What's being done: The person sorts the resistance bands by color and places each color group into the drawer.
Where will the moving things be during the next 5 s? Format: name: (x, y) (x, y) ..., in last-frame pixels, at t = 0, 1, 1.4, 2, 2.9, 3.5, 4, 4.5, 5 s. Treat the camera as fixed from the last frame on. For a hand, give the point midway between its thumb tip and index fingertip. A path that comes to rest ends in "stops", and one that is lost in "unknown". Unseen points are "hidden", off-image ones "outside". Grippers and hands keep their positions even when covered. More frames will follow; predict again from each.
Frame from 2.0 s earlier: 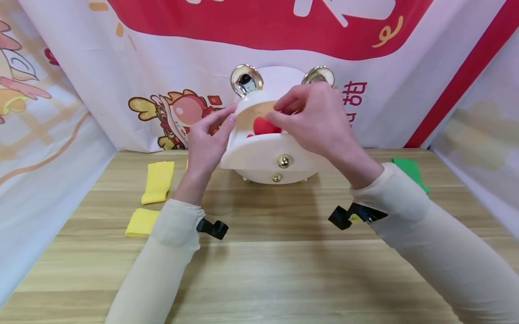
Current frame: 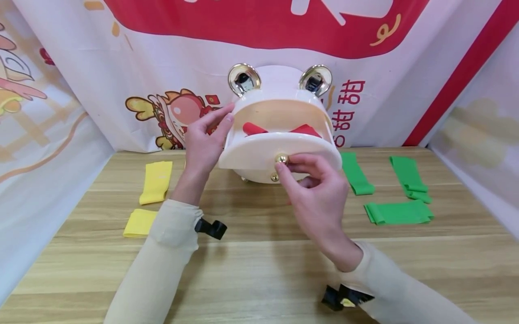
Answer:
white arched top drawer: (281, 149) (279, 134) (279, 125) (279, 119) stops
right hand: (276, 163) (276, 142) (276, 134) (276, 127) (275, 126) (277, 144) (271, 155) stops

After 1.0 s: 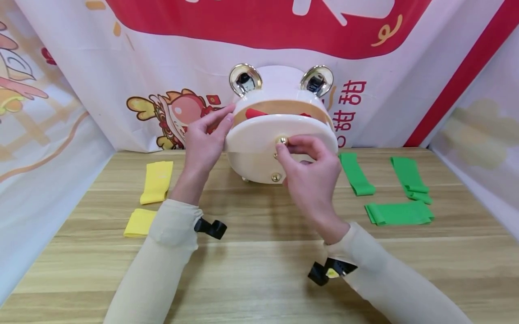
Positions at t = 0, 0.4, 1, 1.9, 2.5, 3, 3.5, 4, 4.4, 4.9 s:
white arched top drawer: (281, 134) (280, 125) (281, 120) stops
white middle drawer: (264, 162) (264, 162) (264, 162) (264, 162) (264, 162) (277, 150) (279, 150) (279, 151) (279, 155) (281, 162)
right hand: (278, 143) (277, 134) (277, 127) (276, 126) (278, 145) (272, 155) (271, 154) (271, 156) (272, 161) (273, 172)

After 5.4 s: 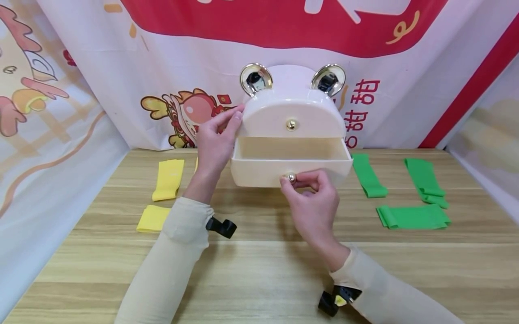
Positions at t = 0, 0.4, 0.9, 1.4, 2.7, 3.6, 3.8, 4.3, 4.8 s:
right hand: (284, 178) (284, 183) (284, 185) (284, 186) (374, 175) (365, 191) (366, 189) (370, 173) (379, 156)

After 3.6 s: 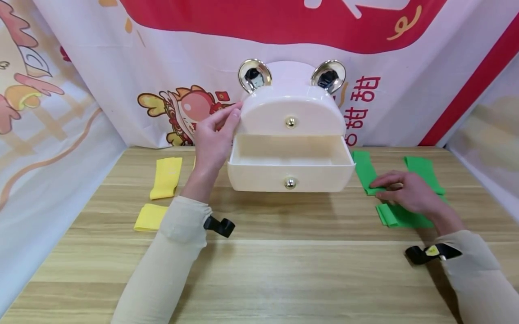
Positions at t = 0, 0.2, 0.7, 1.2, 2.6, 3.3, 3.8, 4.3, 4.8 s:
green resistance band: (367, 172) (367, 172) (366, 169) (373, 167) (378, 133) (351, 108) (342, 134) (322, 143) (300, 150)
right hand: (365, 190) (366, 187) (370, 171) (379, 154) (396, 97) (376, 62) (355, 100) (329, 123) (299, 138)

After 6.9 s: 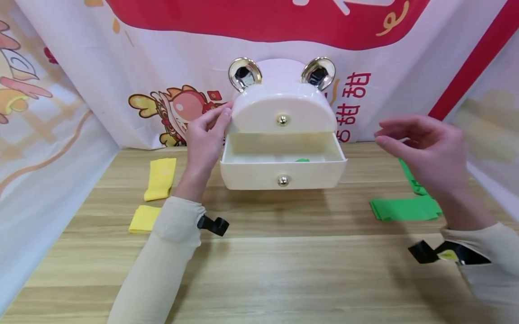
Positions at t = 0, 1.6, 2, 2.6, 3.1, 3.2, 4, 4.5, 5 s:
green resistance band: (405, 210) (405, 210) (392, 211) (395, 214) (399, 208) (398, 206) (378, 185) (382, 176) (374, 161)
right hand: (373, 130) (363, 203) (362, 205) (368, 207) (375, 194) (376, 192) (379, 164) (384, 151) (385, 133)

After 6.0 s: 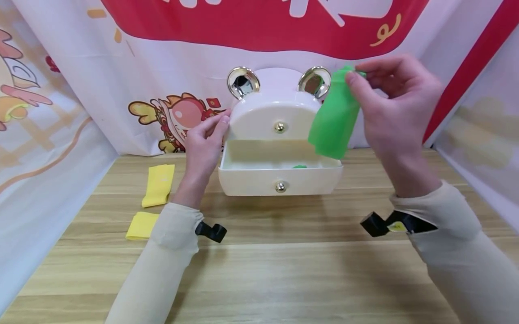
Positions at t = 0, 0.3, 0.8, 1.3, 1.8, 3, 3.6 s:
green resistance band: (336, 114) (317, 122) (322, 143) (304, 151) (284, 154) (285, 166) (285, 166)
right hand: (350, 66) (334, 79) (336, 112) (307, 133) (283, 145) (275, 151) (343, 130)

